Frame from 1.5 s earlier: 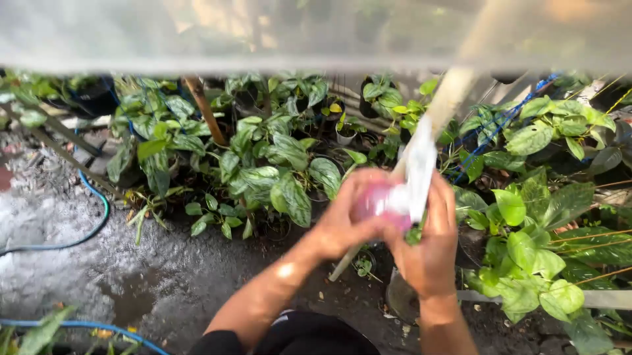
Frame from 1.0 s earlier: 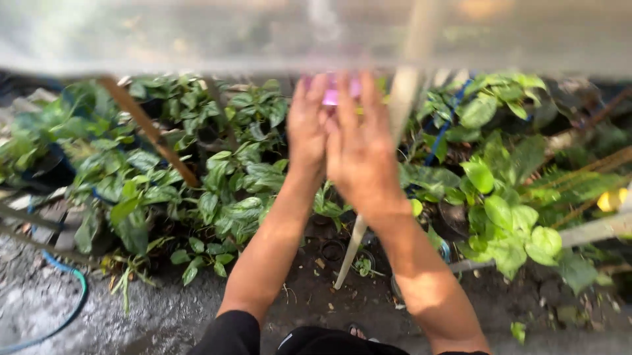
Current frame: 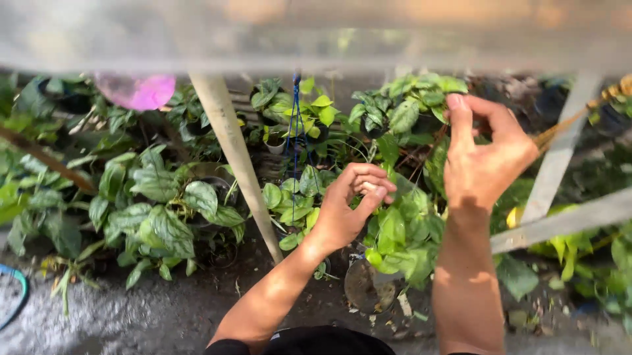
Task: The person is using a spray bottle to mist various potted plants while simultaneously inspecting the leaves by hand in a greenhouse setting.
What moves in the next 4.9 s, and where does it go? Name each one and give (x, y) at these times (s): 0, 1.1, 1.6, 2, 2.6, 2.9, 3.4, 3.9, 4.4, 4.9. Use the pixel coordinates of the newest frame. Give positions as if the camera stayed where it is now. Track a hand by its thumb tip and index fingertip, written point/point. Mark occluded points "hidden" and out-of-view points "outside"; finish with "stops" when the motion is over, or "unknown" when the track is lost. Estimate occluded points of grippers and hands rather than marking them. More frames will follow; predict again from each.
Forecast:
pink spray bottle with white trigger: (136, 83) (136, 83) (136, 83) (136, 83) (136, 83) (136, 83) (136, 83) (142, 149) (367, 302) (403, 292)
left hand: (383, 190)/(385, 176) (349, 245)/(344, 229) (350, 237)/(350, 212) (354, 196)/(356, 185) (341, 201)/(341, 191) (354, 202)/(358, 187) (146, 136)/(162, 110) (89, 149)/(119, 108) (318, 276)/(324, 251) (345, 192)/(348, 183)
right hand: (459, 96)/(458, 99) (387, 243)/(394, 241) (391, 253)/(395, 247) (396, 238)/(397, 256) (399, 231)/(411, 195) (406, 235)/(406, 256) (301, 220)/(314, 179) (215, 240)/(241, 196) (357, 284)/(374, 256) (399, 277)/(414, 251)

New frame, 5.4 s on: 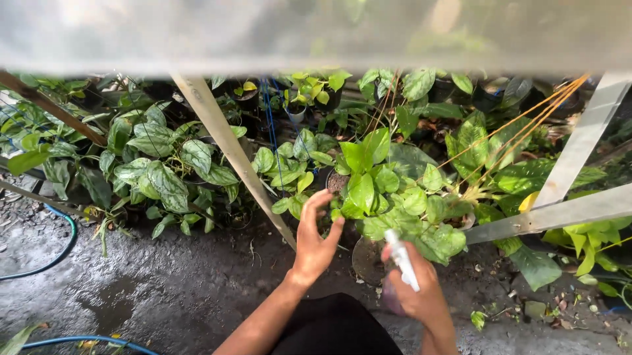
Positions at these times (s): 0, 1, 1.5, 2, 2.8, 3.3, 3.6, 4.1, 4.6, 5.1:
pink spray bottle with white trigger: (400, 281) (430, 324) (457, 320) (446, 310) (446, 310) (440, 301) (457, 293) (456, 293) (434, 295) (443, 306)
light green potted plant with orange strings: (420, 222) (432, 221) (440, 219) (420, 208) (440, 211) (434, 207) (432, 207) (414, 205) (413, 213) (413, 214)
left hand: (341, 217)/(333, 197) (405, 233)/(389, 216) (395, 230)/(397, 223) (402, 249)/(396, 239) (411, 231)/(392, 210) (405, 221)/(400, 215) (388, 216)/(379, 211) (382, 217)/(382, 215) (388, 231)/(384, 225) (397, 243)/(383, 229)
right hand: (392, 270)/(383, 261) (427, 312)/(423, 287) (452, 312)/(442, 295) (438, 301)/(426, 288) (445, 298)/(441, 280) (440, 290)/(433, 264) (453, 284)/(448, 260) (453, 288)/(432, 268) (427, 280)/(417, 257) (437, 289)/(434, 278)

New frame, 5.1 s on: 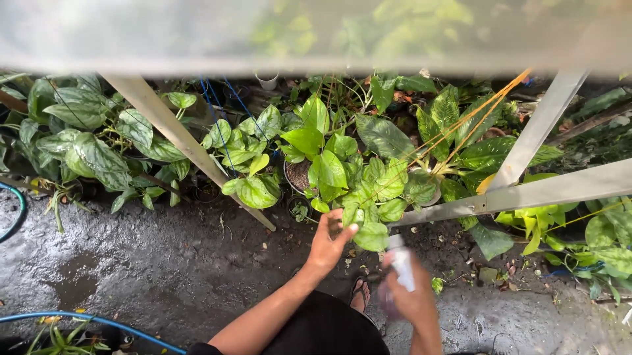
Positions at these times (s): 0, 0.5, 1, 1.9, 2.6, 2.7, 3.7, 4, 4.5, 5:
pink spray bottle with white trigger: (397, 288) (391, 272) (406, 277) (412, 279) (408, 270) (410, 283) (398, 282) (405, 284) (377, 240) outside
light green potted plant with orange strings: (375, 197) (383, 184) (386, 186) (393, 185) (393, 184) (394, 186) (387, 197) (387, 197) (389, 202) (389, 202)
left hand: (356, 228)/(344, 213) (363, 227)/(354, 212) (358, 221)/(348, 206) (341, 211)/(348, 206) (343, 214)/(350, 206) (345, 211)/(350, 204) (346, 210)/(347, 209) (349, 212)/(346, 212) (382, 277)/(377, 219) (222, 14)/outside
right hand: (393, 273)/(390, 262) (392, 262)/(396, 239) (404, 261)/(397, 247) (413, 267)/(411, 245) (407, 263)/(415, 241) (406, 266)/(403, 251) (395, 265)/(389, 254) (401, 265)/(395, 256) (362, 238)/(387, 202) (246, 79)/outside

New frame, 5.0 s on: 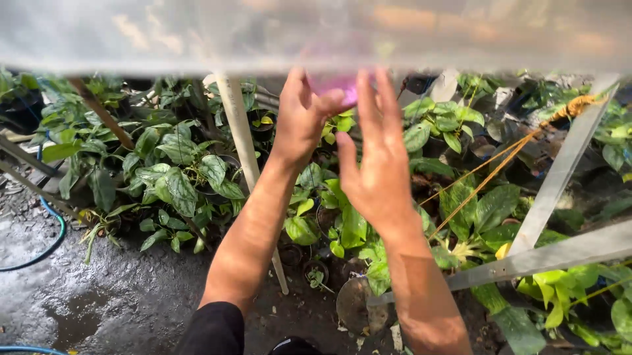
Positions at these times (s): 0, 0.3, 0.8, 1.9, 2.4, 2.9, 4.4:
pink spray bottle with white trigger: (334, 71) (319, 93) stops
light green potted plant with orange strings: (383, 261) (383, 261) (383, 261) (433, 251) (425, 244) (424, 248) (418, 239)
left hand: (344, 92)/(335, 67) (333, 117)/(305, 81) (413, 293)/(418, 279) (378, 270)/(366, 267) (374, 273)/(360, 263) (356, 271)/(353, 263) (373, 279)/(366, 269)
right hand: (339, 129)/(366, 73) (335, 190)/(327, 180) (432, 285)/(449, 268) (427, 279)/(422, 276) (416, 278)/(419, 263) (438, 270)/(431, 268) (404, 292)/(403, 288)

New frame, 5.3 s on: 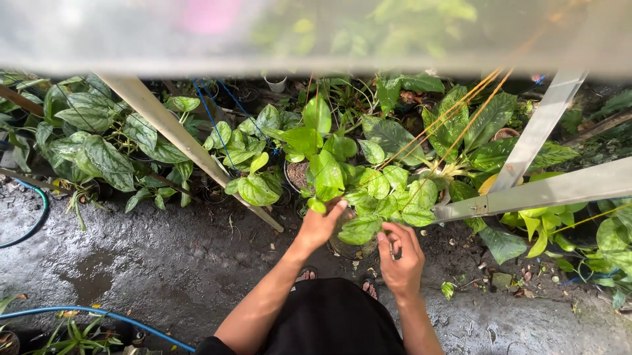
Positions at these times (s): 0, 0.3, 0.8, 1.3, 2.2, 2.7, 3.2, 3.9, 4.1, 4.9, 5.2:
light green potted plant with orange strings: (385, 201) (387, 197) (399, 194) (392, 184) (391, 188) (397, 193) (390, 194) (393, 196) (393, 196) (390, 182) (392, 191)
left hand: (345, 203)/(347, 213) (363, 222)/(351, 228) (354, 221)/(355, 211) (365, 217)/(364, 220) (355, 235)/(355, 227) (371, 227)/(379, 216) (369, 225)/(369, 223) (365, 214)/(366, 212) (357, 210)/(360, 207) (364, 214)/(360, 212) (354, 209)/(336, 193)
right hand: (380, 236)/(384, 225) (362, 238)/(370, 219) (368, 240)/(369, 238) (379, 231)/(380, 220) (363, 232)/(364, 226) (387, 233)/(377, 230) (381, 233)/(376, 224) (379, 236)/(369, 234) (379, 235)/(369, 232) (394, 220)/(399, 215) (402, 218)/(418, 202)

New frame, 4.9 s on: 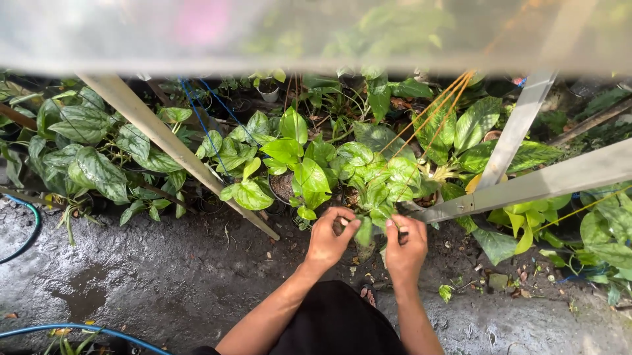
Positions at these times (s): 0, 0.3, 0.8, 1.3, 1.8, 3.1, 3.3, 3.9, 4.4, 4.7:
pink spray bottle with white trigger: (197, 22) (197, 22) (197, 22) (197, 22) (197, 22) (197, 22) (197, 22) (210, 13) (392, 253) (494, 306)
light green potted plant with orange strings: (379, 185) (381, 193) (385, 198) (376, 195) (371, 205) (361, 204) stops
left hand: (357, 219)/(353, 217) (347, 214)/(330, 199) (335, 213)/(333, 210) (347, 214)/(319, 211) (317, 217)/(327, 222) (307, 220)/(312, 228) (219, 159)/(251, 140) (176, 60)/(174, 40) (385, 295)/(391, 241) (458, 309)/(466, 275)
right hand: (387, 224)/(391, 218) (395, 221)/(410, 205) (410, 222)/(418, 209) (404, 223)/(420, 209) (390, 233)/(393, 225) (395, 235)/(396, 238) (332, 191)/(342, 186) (149, 40)/(203, 82) (388, 249)/(394, 210) (491, 292)/(495, 266)

